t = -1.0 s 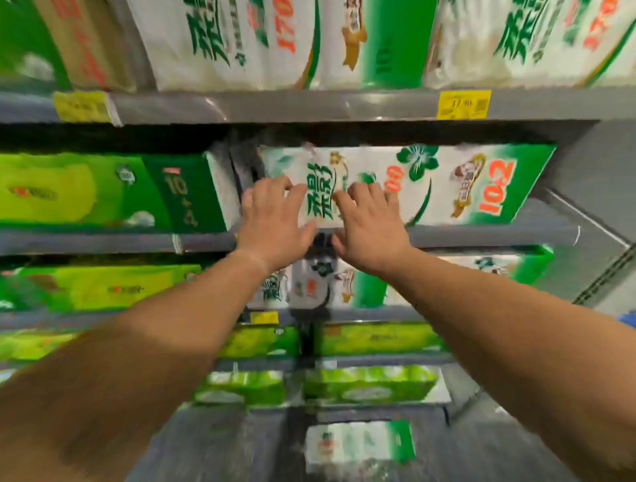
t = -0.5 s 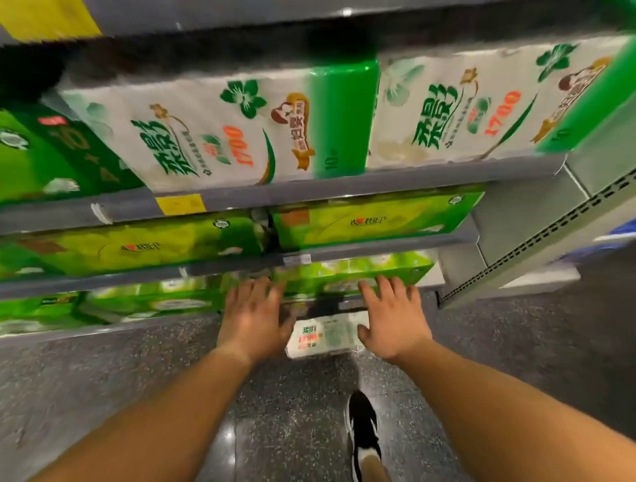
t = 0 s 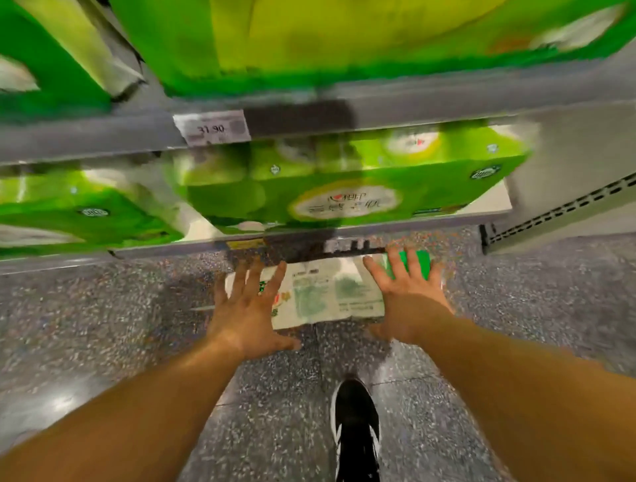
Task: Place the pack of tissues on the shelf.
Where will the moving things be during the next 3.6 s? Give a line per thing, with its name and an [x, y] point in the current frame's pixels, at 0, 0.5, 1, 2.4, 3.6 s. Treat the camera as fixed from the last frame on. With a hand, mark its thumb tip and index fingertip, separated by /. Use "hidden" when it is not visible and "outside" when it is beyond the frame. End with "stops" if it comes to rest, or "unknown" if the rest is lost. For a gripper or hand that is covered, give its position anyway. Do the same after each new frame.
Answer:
white and green tissue pack: [333, 289] [328, 286] [309, 262] hidden hidden
left hand: [301, 337]/[277, 258] [293, 323]/[283, 252] [236, 321]/[209, 162] unknown
right hand: [360, 324]/[369, 250] [359, 314]/[356, 249] [383, 313]/[383, 161] unknown

